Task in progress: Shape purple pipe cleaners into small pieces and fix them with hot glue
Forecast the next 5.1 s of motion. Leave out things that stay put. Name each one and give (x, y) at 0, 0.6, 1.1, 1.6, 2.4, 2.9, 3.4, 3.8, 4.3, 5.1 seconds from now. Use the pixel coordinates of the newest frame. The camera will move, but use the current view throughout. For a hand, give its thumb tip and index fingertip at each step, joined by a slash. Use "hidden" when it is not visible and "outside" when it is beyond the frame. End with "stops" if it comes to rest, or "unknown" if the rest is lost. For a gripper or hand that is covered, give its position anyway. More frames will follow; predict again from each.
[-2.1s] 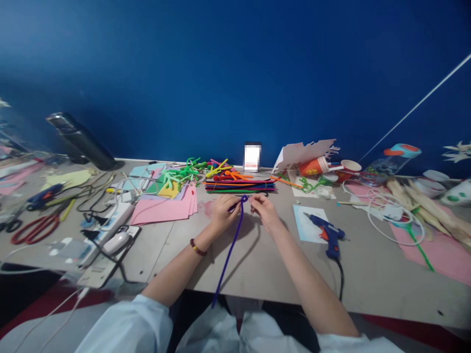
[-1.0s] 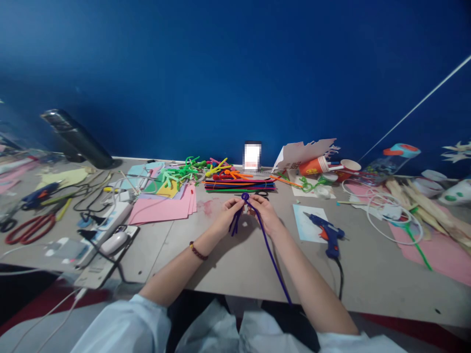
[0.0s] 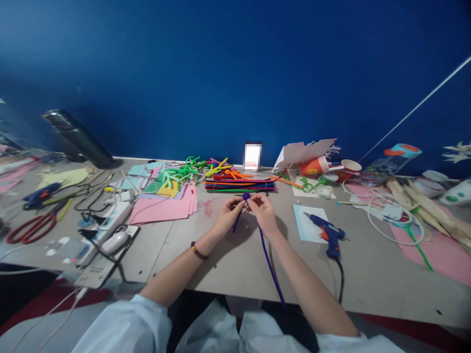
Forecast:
left hand: (246, 202)/(245, 201) (243, 203)/(243, 204) (242, 205)/(244, 205) (243, 202)/(243, 202) (244, 201)/(243, 203) (245, 201)/(242, 203) (238, 198)/(237, 200) (235, 201)/(237, 200) stops
right hand: (248, 200)/(250, 200) (247, 201)/(247, 202) (247, 203)/(250, 207) (246, 201)/(245, 200) (249, 203)/(243, 198) (246, 205)/(241, 203) (248, 207)/(242, 201) (242, 211)/(237, 198) (237, 212)/(236, 195) (245, 204)/(241, 199)

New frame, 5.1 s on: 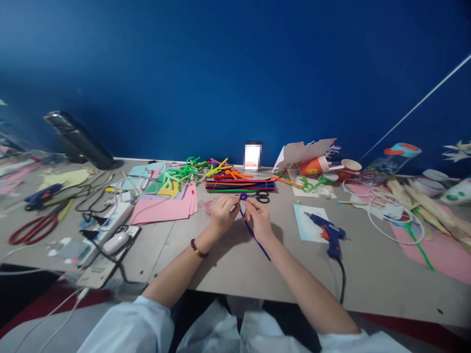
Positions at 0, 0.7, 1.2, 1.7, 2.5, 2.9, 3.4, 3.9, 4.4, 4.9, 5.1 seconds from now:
left hand: (237, 202)/(240, 203) (240, 204)/(242, 205) (239, 202)/(241, 203) (245, 203)/(245, 203) (246, 201)/(246, 206) (246, 203)/(244, 206) (248, 203)/(246, 205) (245, 204)/(246, 207) stops

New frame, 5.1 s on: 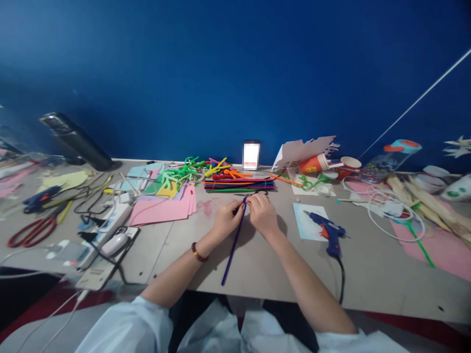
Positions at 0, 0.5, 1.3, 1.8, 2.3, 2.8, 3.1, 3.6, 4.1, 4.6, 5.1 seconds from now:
blue hot glue gun with orange trigger: (330, 230) (330, 230) (330, 230) (330, 230) (330, 230) (330, 230) (330, 230) (329, 229) (331, 222) stops
right hand: (249, 202)/(245, 202) (247, 201)/(247, 200) (246, 200)/(247, 201) (246, 201)/(246, 199) (247, 201)/(246, 201) (246, 201)/(245, 202) (261, 193)/(257, 193) (331, 254)/(332, 242) (343, 245)/(340, 234) (278, 214)/(273, 213) (250, 204)/(246, 205)

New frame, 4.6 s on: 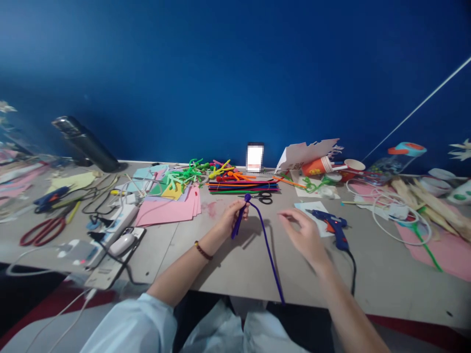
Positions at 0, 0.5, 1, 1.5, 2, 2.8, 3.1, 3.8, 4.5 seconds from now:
left hand: (247, 202)/(248, 207) (249, 209)/(251, 206) (251, 210)/(253, 209) (251, 211)/(253, 210) (253, 206)/(252, 209) (248, 209)/(250, 206) (243, 202)/(238, 188) (251, 203)/(250, 205) (252, 205)/(251, 205)
right hand: (283, 216)/(278, 214) (255, 206)/(251, 207) (257, 206)/(252, 207) (256, 208)/(248, 206) (257, 206)/(252, 205) (258, 206)/(252, 204) (260, 203)/(256, 202) (256, 206)/(253, 206) (257, 206)/(254, 207)

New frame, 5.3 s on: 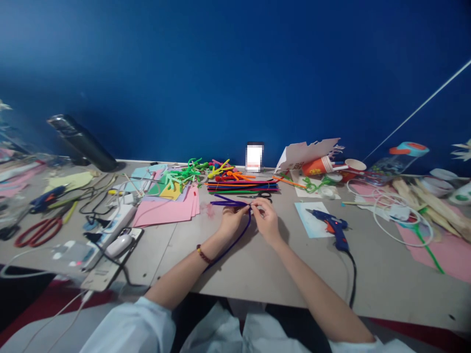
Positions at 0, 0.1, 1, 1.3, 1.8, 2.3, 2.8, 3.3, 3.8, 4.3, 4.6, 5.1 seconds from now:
purple pipe cleaner piece: (247, 207) (247, 207) (250, 205) (256, 208) (251, 205) (250, 204) (243, 195) (250, 199) stops
left hand: (249, 206)/(249, 207) (249, 206)/(249, 207) (240, 197)/(250, 206) (254, 215)/(255, 204) (254, 208)/(253, 208) (251, 206)/(252, 212) (243, 197)/(244, 204) (251, 199)/(252, 209) stops
right hand: (254, 206)/(252, 207) (254, 206)/(251, 207) (263, 201)/(264, 198) (263, 203)/(263, 199) (258, 203)/(257, 202) (254, 203)/(251, 205) (247, 196)/(246, 197) (253, 200)/(252, 201) (254, 200)/(254, 201) (257, 197)/(256, 198) stops

